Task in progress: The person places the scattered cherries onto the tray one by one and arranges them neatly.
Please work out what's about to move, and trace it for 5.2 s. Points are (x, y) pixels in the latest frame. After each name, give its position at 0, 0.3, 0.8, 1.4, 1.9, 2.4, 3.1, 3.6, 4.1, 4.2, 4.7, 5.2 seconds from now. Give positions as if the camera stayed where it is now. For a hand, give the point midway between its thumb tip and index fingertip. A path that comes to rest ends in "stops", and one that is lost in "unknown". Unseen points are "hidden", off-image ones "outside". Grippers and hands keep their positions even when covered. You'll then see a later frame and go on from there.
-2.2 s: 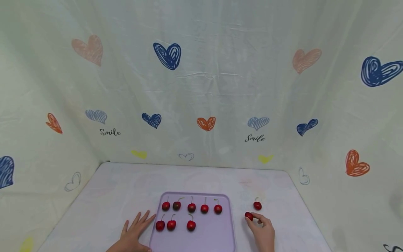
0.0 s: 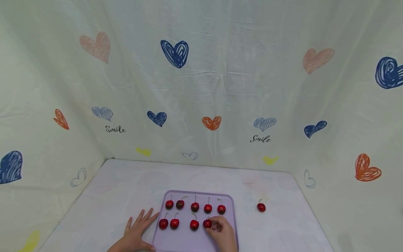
red cherry: (261, 207) (261, 207) (261, 207) (261, 207) (261, 207) (261, 207) (261, 207) (260, 206) (258, 207) (256, 207) (244, 210) (233, 215)
right hand: (205, 227) (204, 228) (204, 230) (204, 230) (211, 226) (244, 217) (262, 211) (260, 209) (256, 210) (254, 210) (240, 212) (230, 217)

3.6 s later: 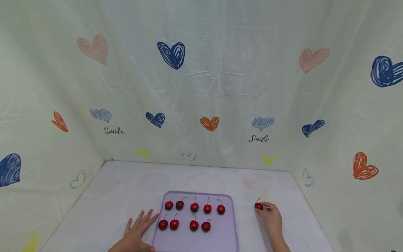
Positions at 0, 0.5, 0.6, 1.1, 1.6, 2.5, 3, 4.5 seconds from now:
red cherry: (259, 206) (257, 207) (255, 207) (243, 210) (232, 214) (227, 221) (224, 226) (222, 226)
right hand: (259, 209) (256, 209) (254, 210) (239, 212) (230, 217) (223, 225) (222, 231) (221, 230)

